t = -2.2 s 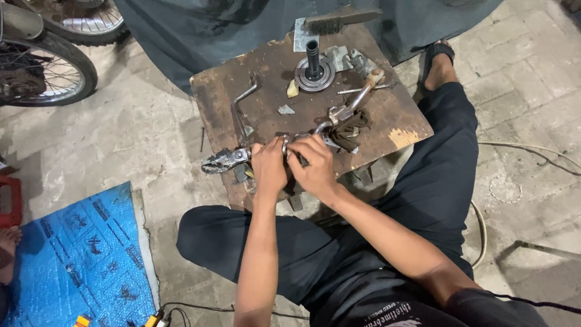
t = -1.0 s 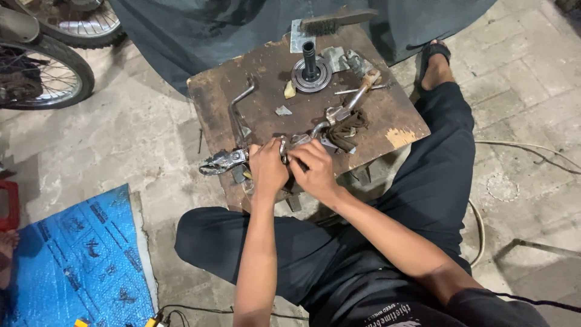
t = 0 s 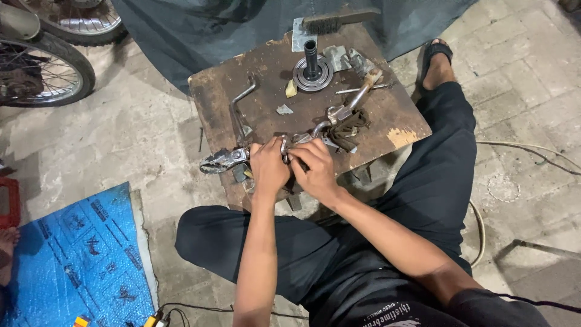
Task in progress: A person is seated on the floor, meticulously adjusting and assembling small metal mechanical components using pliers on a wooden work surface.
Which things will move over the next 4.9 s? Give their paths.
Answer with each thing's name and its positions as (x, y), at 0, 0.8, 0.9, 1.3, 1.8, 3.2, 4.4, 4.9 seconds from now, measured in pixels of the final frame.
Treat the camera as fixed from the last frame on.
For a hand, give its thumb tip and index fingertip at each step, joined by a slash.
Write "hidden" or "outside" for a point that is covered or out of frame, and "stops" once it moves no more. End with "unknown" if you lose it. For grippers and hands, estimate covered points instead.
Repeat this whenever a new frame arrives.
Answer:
right hand: (291, 154)/(288, 154) (293, 150)/(290, 150) (289, 153)/(287, 152) (289, 153)/(286, 153) (294, 153)/(291, 151) (294, 152)/(291, 152) (292, 155)/(293, 151) (317, 131)/(316, 126)

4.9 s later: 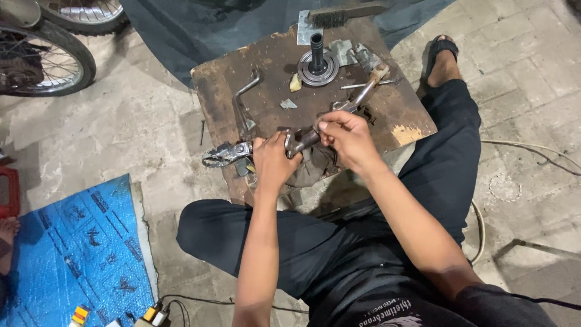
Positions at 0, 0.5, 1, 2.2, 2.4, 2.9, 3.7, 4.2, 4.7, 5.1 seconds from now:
small gray sandpaper piece: (321, 126) (302, 137) hidden hidden (313, 148) (313, 157) hidden hidden hidden hidden
left hand: (298, 154)/(288, 136) (295, 149)/(290, 136) (293, 147)/(292, 134) (293, 157)/(288, 137) (300, 154)/(289, 138) (302, 154)/(288, 140) (298, 143)/(291, 140) (289, 159)/(288, 139) (294, 146)/(289, 135) (296, 139)/(292, 141)
right hand: (321, 123)/(320, 118) (302, 139)/(300, 134) (296, 148)/(293, 145) (296, 155)/(293, 153) (314, 149)/(312, 145) (316, 167)/(316, 171) (297, 143)/(296, 141) (297, 144)/(295, 143) (296, 150)/(291, 151) (297, 142)/(292, 142)

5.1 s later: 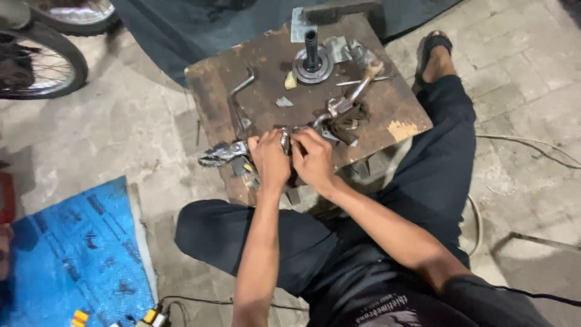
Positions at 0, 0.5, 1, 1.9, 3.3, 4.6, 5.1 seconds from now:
small gray sandpaper piece: hidden hidden hidden (306, 154) (269, 156) (288, 168) (294, 166)
left hand: (293, 138)/(289, 140) (290, 157)/(285, 139) (297, 149)/(283, 133) (298, 150)/(284, 136) (266, 164)/(261, 156) (285, 169)/(281, 165) (291, 172)/(292, 169)
right hand: (294, 142)/(289, 141) (292, 158)/(287, 158) (305, 168)/(306, 169) (306, 156)/(305, 153) (287, 163)/(289, 153) (297, 168)/(294, 168) (299, 166)/(299, 167)

